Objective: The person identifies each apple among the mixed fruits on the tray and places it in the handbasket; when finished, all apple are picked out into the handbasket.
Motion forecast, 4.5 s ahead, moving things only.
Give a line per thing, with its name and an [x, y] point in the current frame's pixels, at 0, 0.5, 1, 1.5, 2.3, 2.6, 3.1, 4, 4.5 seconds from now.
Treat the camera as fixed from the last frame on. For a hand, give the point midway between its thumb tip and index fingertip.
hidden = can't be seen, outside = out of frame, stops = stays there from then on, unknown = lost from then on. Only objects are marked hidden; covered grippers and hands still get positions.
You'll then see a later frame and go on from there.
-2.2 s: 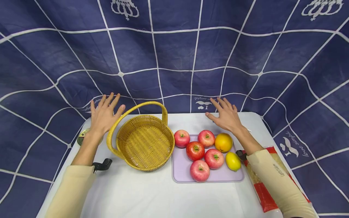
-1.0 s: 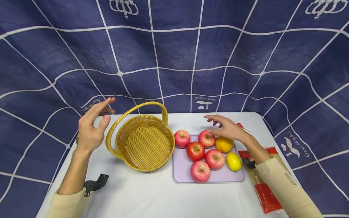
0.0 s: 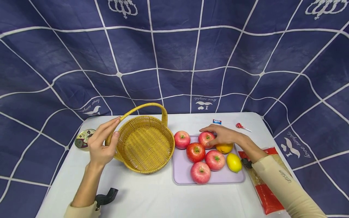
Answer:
pink apple: [206, 140] [206, 140] [206, 140] [206, 140] [206, 138] [206, 136] [202, 134] [183, 135] [175, 136]
right hand: [203, 140] [202, 141] [202, 141] [201, 141] [202, 139] [200, 138] [197, 135] [177, 136] [168, 138]

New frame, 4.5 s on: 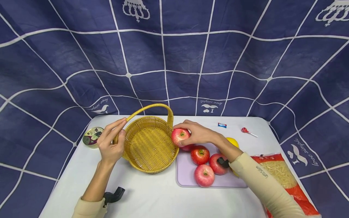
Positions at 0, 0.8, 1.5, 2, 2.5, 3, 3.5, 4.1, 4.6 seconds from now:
pink apple: [181, 137] [175, 137] [163, 137] [156, 136] [151, 135] [145, 135] [145, 133] stops
right hand: [174, 138] [168, 138] [156, 138] [148, 136] [142, 135] [137, 135] [137, 132] stops

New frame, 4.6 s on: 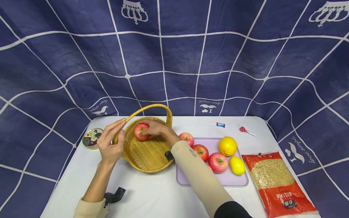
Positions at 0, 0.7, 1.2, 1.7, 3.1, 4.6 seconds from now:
right hand: [135, 130] [135, 130] [137, 129] [141, 130] [176, 146] [193, 157]

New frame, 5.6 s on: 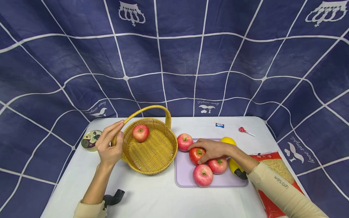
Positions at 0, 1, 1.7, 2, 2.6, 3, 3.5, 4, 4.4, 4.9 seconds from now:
deep red apple: [197, 156] [198, 155] [197, 154] [198, 154] [198, 152] [197, 148] [195, 146] [189, 147] [184, 146] [177, 144]
right hand: [192, 159] [191, 158] [192, 157] [191, 157] [192, 154] [191, 151] [189, 147] [183, 148] [177, 147] [170, 145]

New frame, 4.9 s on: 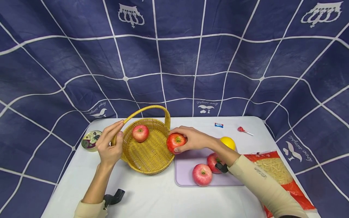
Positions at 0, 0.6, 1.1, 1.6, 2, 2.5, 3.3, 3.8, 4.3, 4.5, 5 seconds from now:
deep red apple: [176, 144] [169, 141] [162, 141] [158, 140] [156, 141] [154, 141] [154, 140] [154, 137] [153, 134] stops
right hand: [169, 144] [162, 142] [155, 142] [150, 140] [147, 141] [146, 141] [146, 139] [147, 136] [146, 133] stops

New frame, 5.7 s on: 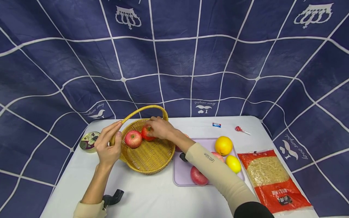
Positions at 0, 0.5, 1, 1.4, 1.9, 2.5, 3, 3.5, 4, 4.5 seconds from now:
right hand: [143, 132] [148, 132] [159, 136] [174, 140] [188, 148] [191, 168] [195, 177] [196, 180] [193, 181] [192, 180]

